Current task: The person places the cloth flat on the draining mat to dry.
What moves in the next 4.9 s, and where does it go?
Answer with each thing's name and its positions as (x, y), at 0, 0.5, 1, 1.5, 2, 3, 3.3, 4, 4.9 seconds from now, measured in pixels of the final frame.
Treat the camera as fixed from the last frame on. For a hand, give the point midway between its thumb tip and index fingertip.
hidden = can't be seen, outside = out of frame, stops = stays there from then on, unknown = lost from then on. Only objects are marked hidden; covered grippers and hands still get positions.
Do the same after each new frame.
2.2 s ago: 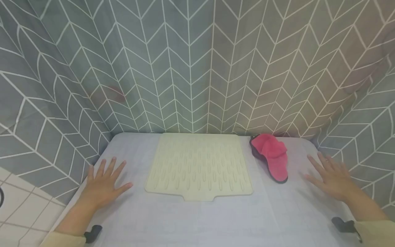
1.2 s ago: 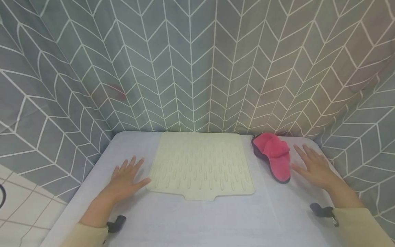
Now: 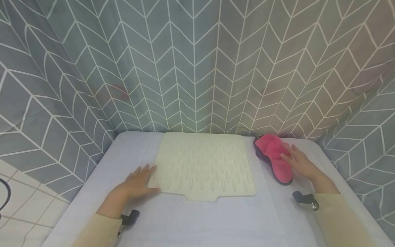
pink cloth with dark trim: (276, 154) (276, 154) (274, 155) (272, 156) (270, 154) (251, 145) (239, 146) (215, 145) (202, 145)
right hand: (283, 150) (282, 150) (283, 151) (282, 146) (280, 141) (259, 133) (245, 133) (219, 133) (205, 133)

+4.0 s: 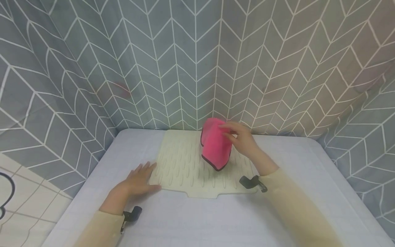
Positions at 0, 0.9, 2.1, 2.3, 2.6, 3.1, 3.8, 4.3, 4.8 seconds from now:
pink cloth with dark trim: (216, 143) (203, 143) (202, 155) stops
right hand: (220, 131) (206, 131) (203, 149) (204, 147) (207, 145) (224, 144) (229, 149) (224, 153) (221, 155)

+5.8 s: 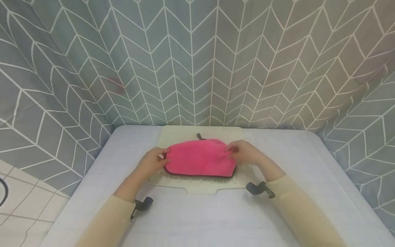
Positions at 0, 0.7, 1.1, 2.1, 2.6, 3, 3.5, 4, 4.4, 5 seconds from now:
pink cloth with dark trim: (200, 158) (198, 161) (198, 161) (198, 159) (200, 144) (201, 152) (202, 160) stops
left hand: (168, 157) (163, 163) (164, 169) (165, 165) (163, 148) (164, 157) (166, 166) (167, 169) (164, 163) (166, 146)
right hand: (227, 155) (230, 161) (231, 168) (228, 165) (235, 144) (235, 154) (236, 166) (233, 171) (236, 164) (234, 149)

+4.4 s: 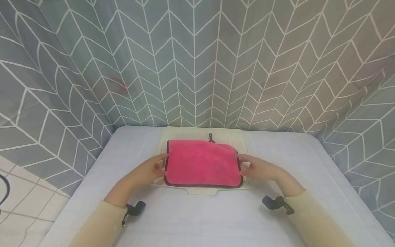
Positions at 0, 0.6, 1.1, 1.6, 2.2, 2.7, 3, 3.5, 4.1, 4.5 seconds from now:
left hand: (166, 163) (167, 146) (171, 151) (168, 150) (167, 162) (168, 152) (168, 151) (169, 152) (171, 143) (171, 136)
right hand: (237, 166) (235, 151) (229, 150) (236, 145) (237, 162) (237, 152) (234, 150) (230, 150) (233, 141) (233, 136)

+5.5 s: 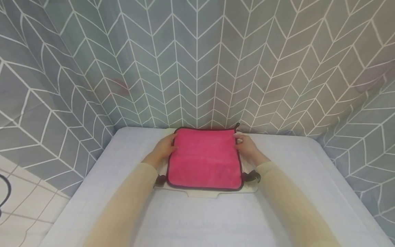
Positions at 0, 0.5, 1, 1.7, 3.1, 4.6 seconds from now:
left hand: (175, 140) (178, 143) (177, 142) (191, 142) (187, 153) (173, 174)
right hand: (233, 142) (232, 143) (232, 139) (221, 143) (210, 168) (232, 179)

